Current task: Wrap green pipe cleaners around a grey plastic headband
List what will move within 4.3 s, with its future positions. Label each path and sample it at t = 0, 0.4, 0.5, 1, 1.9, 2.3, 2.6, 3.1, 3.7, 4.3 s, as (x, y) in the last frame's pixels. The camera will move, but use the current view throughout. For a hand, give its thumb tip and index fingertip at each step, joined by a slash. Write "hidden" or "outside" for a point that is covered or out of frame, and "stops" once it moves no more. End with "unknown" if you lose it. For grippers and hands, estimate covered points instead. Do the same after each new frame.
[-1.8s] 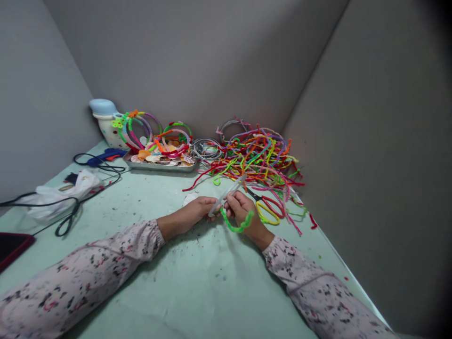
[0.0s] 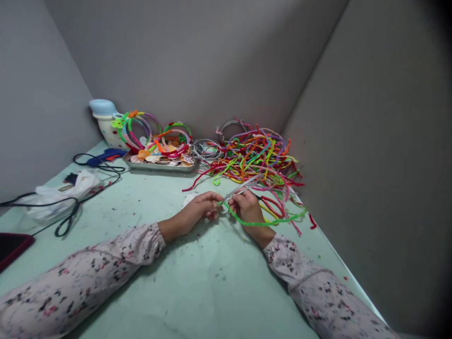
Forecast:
grey plastic headband: (239, 189) (246, 206) (243, 218) (239, 215) (241, 195) (237, 195) (235, 199) (232, 217) (234, 219) (230, 219)
green pipe cleaner: (258, 224) (249, 237) (245, 239) (244, 239) (246, 213) (247, 200) (252, 199) (250, 214) (253, 213) (246, 204)
left hand: (218, 208)/(223, 202) (219, 209)/(218, 201) (217, 207)/(217, 201) (213, 206)/(218, 202) (214, 202)/(215, 199) (215, 202)/(213, 200) stops
right hand: (233, 194)/(234, 193) (230, 194)/(231, 194) (230, 194)/(231, 195) (229, 194)/(228, 199) stops

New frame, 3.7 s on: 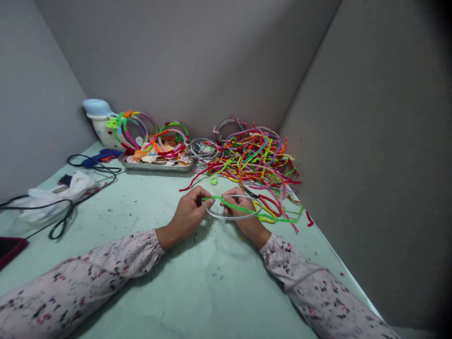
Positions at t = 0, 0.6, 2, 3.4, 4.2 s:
grey plastic headband: (232, 218) (227, 218) (221, 218) (224, 205) (223, 205)
green pipe cleaner: (250, 212) (243, 203) (236, 192) (239, 189) (229, 176)
right hand: (224, 196)/(225, 198) (222, 198)/(224, 201) (222, 199)/(221, 200) (223, 201)/(219, 190) (224, 199)/(222, 201)

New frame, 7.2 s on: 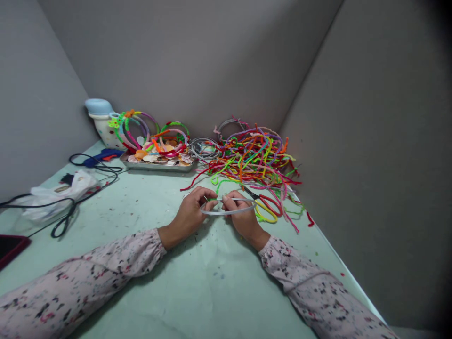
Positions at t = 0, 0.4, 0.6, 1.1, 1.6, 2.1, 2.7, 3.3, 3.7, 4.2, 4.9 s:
grey plastic headband: (227, 213) (226, 217) (228, 224) (228, 225) (226, 231) (225, 229) (225, 232) (226, 230) (225, 231) (210, 204) (194, 176)
green pipe cleaner: (228, 182) (230, 185) (230, 182) (232, 185) (222, 198) (222, 195) (220, 200) (220, 200) (220, 202) (217, 200) (233, 208)
left hand: (216, 202)/(215, 198) (216, 201)/(216, 199) (216, 201)/(215, 196) (217, 201)/(215, 198) (216, 201)/(216, 201) (216, 201)/(215, 200) (215, 201)/(215, 202) (216, 201)/(215, 201) (215, 200)/(215, 202) (208, 192)/(206, 195) (213, 194)/(210, 200)
right hand: (225, 197)/(225, 207) (225, 197)/(225, 206) (225, 196)/(225, 207) (226, 196)/(225, 205) (225, 197)/(224, 206) (225, 197)/(224, 204) (224, 198)/(223, 205) (224, 197)/(223, 204) (224, 198)/(223, 204) (223, 200)/(223, 200) (224, 200)/(220, 191)

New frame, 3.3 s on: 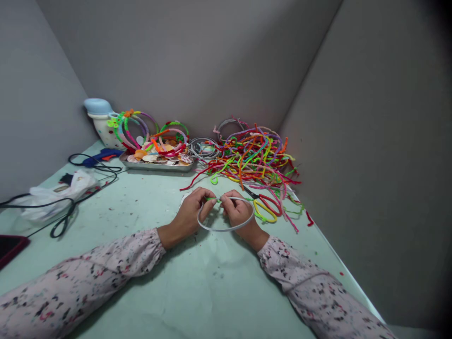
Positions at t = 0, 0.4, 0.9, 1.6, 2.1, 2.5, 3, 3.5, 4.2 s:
grey plastic headband: (225, 230) (224, 231) (210, 204) (194, 176) (216, 188) (215, 187) (216, 185) (215, 184) (215, 181)
green pipe cleaner: (220, 200) (219, 202) (217, 200) (232, 208) (239, 234) (240, 235) (242, 239) (242, 223) (241, 214)
left hand: (216, 200)/(215, 201) (215, 200)/(215, 202) (207, 192)/(205, 195) (212, 194)/(210, 200) (217, 200)/(216, 206) (216, 198)/(215, 207) (217, 201)/(216, 210) stops
right hand: (223, 197)/(223, 203) (223, 198)/(222, 204) (222, 200)/(222, 199) (223, 200)/(219, 191) (227, 195)/(223, 195) stops

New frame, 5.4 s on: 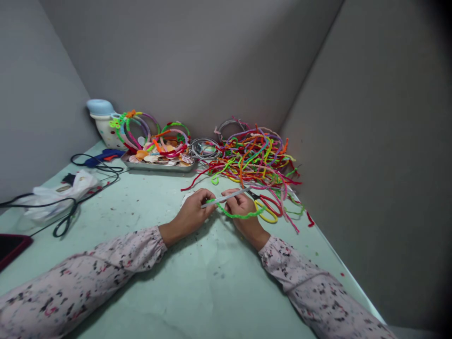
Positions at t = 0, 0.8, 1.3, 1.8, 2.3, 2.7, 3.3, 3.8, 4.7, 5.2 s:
grey plastic headband: (227, 197) (226, 193) (227, 199) (227, 201) (224, 211) (229, 218) (225, 209) (223, 198) (226, 203) (224, 196)
green pipe cleaner: (237, 217) (241, 199) (246, 199) (246, 200) (243, 206) (248, 207) (239, 201) (247, 199) (238, 189) (236, 184)
right hand: (227, 194)/(223, 200) (227, 193)/(223, 200) (226, 195)/(221, 200) (225, 196)/(220, 201) (223, 196)/(218, 202) (226, 195)/(221, 198) (224, 198)/(220, 201) (221, 201)/(221, 202) (220, 203)/(219, 186) (224, 199)/(225, 184)

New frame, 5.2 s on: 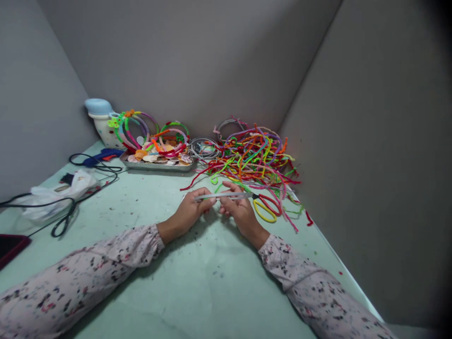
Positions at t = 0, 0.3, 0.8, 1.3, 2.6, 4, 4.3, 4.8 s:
grey plastic headband: (222, 195) (222, 207) (226, 218) (223, 220) (227, 219) (226, 229) (226, 229) (225, 234)
green pipe cleaner: (235, 183) (229, 179) (226, 178) (226, 178) (224, 175) (225, 175) (226, 177) (226, 186)
left hand: (217, 201)/(211, 205) (216, 199)/(212, 204) (216, 200)/(214, 197) (215, 197)/(212, 200) (214, 199)/(215, 198) (215, 197)/(216, 192) stops
right hand: (222, 198)/(224, 183) (220, 199)/(223, 188) (224, 195)/(224, 203) stops

